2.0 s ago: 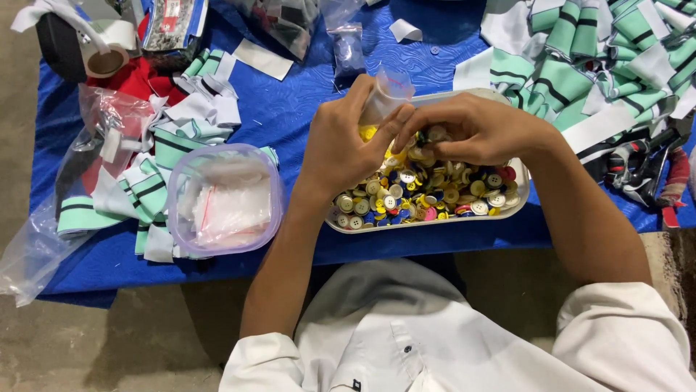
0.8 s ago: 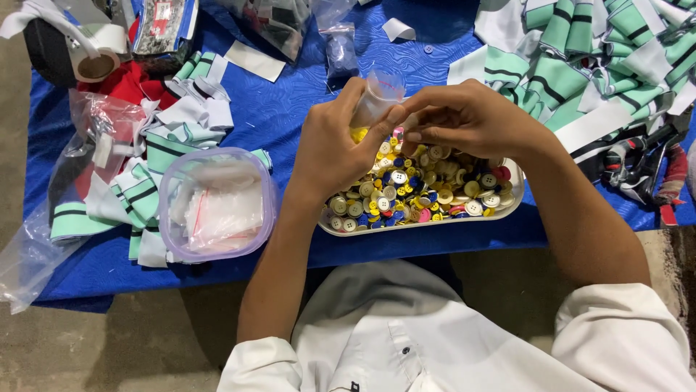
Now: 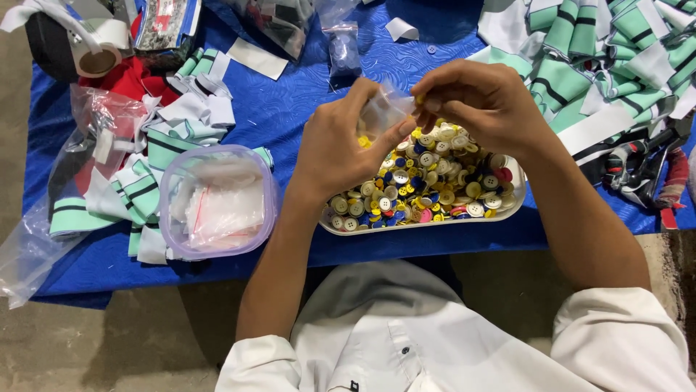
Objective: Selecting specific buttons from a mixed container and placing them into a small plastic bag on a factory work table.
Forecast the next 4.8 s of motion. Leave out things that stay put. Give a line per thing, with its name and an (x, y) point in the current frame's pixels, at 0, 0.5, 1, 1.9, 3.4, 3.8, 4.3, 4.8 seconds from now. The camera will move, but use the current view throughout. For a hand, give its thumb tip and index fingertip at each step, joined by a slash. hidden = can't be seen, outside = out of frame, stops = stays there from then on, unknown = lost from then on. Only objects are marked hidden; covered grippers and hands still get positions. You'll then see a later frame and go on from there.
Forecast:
small clear zip bag: (383, 112) (388, 117) (377, 106) (399, 126) (404, 130) (392, 104) (388, 95) (389, 116)
left hand: (413, 127)/(382, 113) (413, 127)/(384, 121) (405, 112)/(381, 103) (419, 145)/(398, 118) (426, 160)/(404, 124) (387, 136)/(395, 85) (382, 122)/(392, 72) (416, 132)/(399, 94)
right hand: (429, 103)/(414, 92) (423, 104)/(412, 81) (416, 140)/(417, 131) (433, 94)/(431, 94) (441, 94)/(438, 96) (425, 111)/(435, 120) (421, 176)/(405, 168) (417, 158)/(415, 159)

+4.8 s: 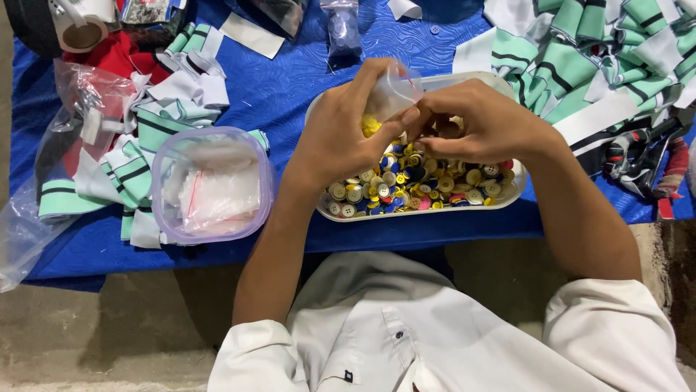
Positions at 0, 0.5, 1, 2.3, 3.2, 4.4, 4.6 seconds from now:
small clear zip bag: (389, 98) (396, 108) (381, 96) (385, 83) (376, 66) (383, 86) (381, 78)
left hand: (418, 116)/(401, 75) (418, 126)/(405, 97) (416, 113)/(384, 82) (404, 106)/(400, 59) (398, 95)/(381, 46) (412, 95)/(399, 54) (413, 87)/(400, 45)
right hand: (417, 143)/(414, 143) (433, 93)/(428, 84) (414, 115)/(413, 114) (409, 144)/(404, 128) (422, 124)/(394, 119) unknown

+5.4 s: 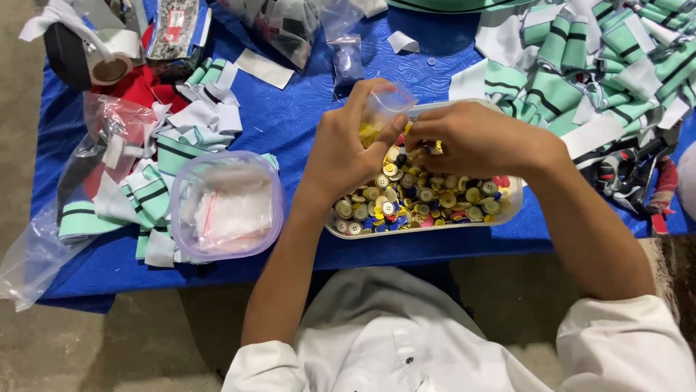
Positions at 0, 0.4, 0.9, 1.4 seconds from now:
right hand: (423, 160)/(404, 148) (423, 156)/(407, 143) (435, 132)/(414, 131) (438, 140)/(415, 131)

